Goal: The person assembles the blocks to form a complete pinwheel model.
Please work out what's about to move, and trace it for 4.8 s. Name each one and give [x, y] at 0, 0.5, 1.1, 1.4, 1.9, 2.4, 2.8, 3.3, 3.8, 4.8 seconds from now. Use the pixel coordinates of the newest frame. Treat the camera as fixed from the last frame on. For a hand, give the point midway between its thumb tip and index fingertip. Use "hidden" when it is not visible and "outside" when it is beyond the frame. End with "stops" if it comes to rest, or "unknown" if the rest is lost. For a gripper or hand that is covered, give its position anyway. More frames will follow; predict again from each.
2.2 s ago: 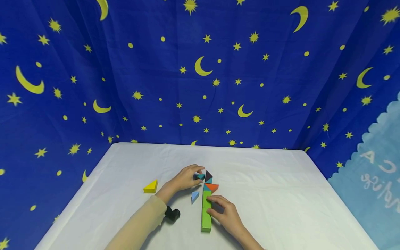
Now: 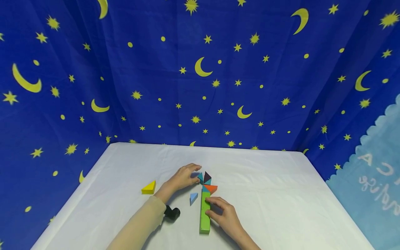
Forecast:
dark brown triangular block: hidden hidden hidden [185, 177] [185, 178] [187, 181] [188, 182] [192, 180] [196, 180] [196, 180]
left hand: [200, 174] [201, 177] [198, 173] [186, 174] [185, 173] [184, 175] [185, 178] [190, 180] [193, 179] [196, 177]

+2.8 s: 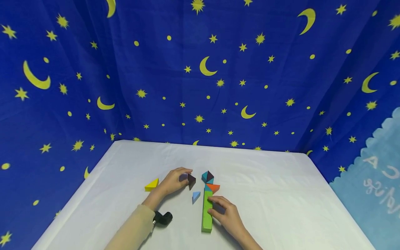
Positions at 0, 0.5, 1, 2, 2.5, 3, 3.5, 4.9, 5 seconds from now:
dark brown triangular block: [191, 181] [195, 179] [199, 179] stops
left hand: [189, 176] [193, 178] [196, 178] [199, 175] [203, 177] [197, 173] [195, 192] [194, 188] [194, 188]

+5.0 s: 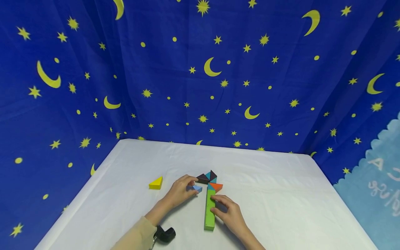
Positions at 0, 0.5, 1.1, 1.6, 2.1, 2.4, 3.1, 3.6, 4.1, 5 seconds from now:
light blue triangular block: [197, 189] [199, 187] [199, 189] [199, 187] [202, 185] stops
left hand: [197, 187] [199, 186] [203, 189] [200, 187] [200, 185] [202, 184] [203, 183] [179, 174] [159, 177] [150, 176]

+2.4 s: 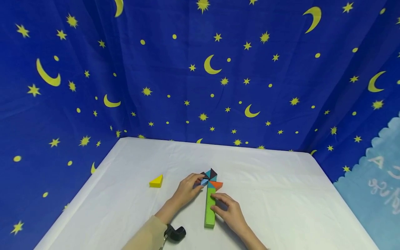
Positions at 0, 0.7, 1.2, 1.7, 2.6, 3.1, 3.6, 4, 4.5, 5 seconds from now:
yellow triangular block: [157, 181] [157, 181] [157, 181] [156, 180] [154, 183] [155, 181] [195, 187] [199, 191] [199, 191] [201, 189]
left hand: [202, 182] [203, 181] [179, 173] [159, 176] [150, 174] [155, 180] [196, 187] [201, 190] [196, 189] [197, 184]

